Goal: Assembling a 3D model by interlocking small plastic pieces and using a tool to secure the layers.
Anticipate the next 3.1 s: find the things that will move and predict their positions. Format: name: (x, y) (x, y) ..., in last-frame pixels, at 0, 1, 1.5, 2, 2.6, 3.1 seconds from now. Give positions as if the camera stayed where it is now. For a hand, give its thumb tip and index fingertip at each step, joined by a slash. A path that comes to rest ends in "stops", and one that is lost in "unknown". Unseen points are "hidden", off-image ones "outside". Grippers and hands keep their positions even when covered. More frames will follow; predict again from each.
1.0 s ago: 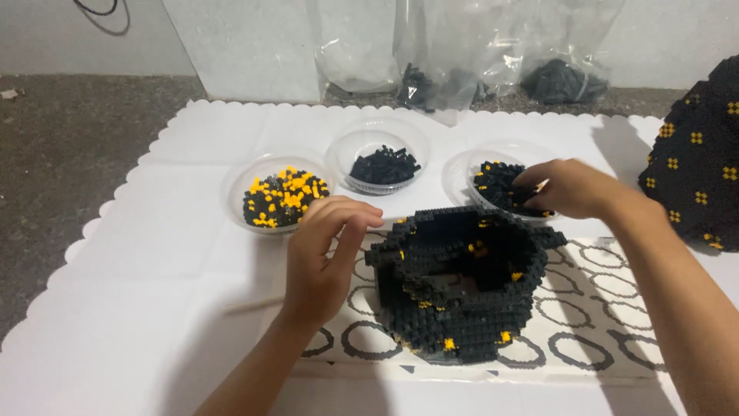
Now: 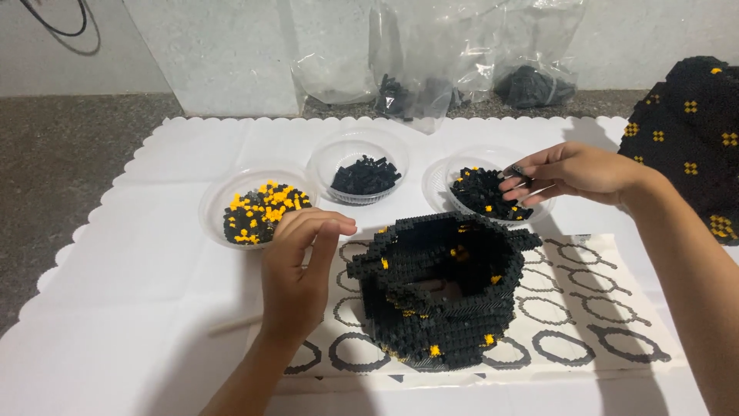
small black plastic piece: (518, 176) (471, 194) (429, 211) (392, 263) hidden hidden
left hand: (332, 222)/(353, 236) (325, 222)/(346, 238) (385, 284)/(369, 245) (387, 272)/(383, 259) (396, 285)/(397, 274) (405, 313)/(412, 309)
right hand: (527, 169)/(506, 180) (522, 180)/(501, 175) (447, 210)/(419, 159) (410, 270)/(407, 233) (417, 322)/(409, 277) (425, 350)/(424, 316)

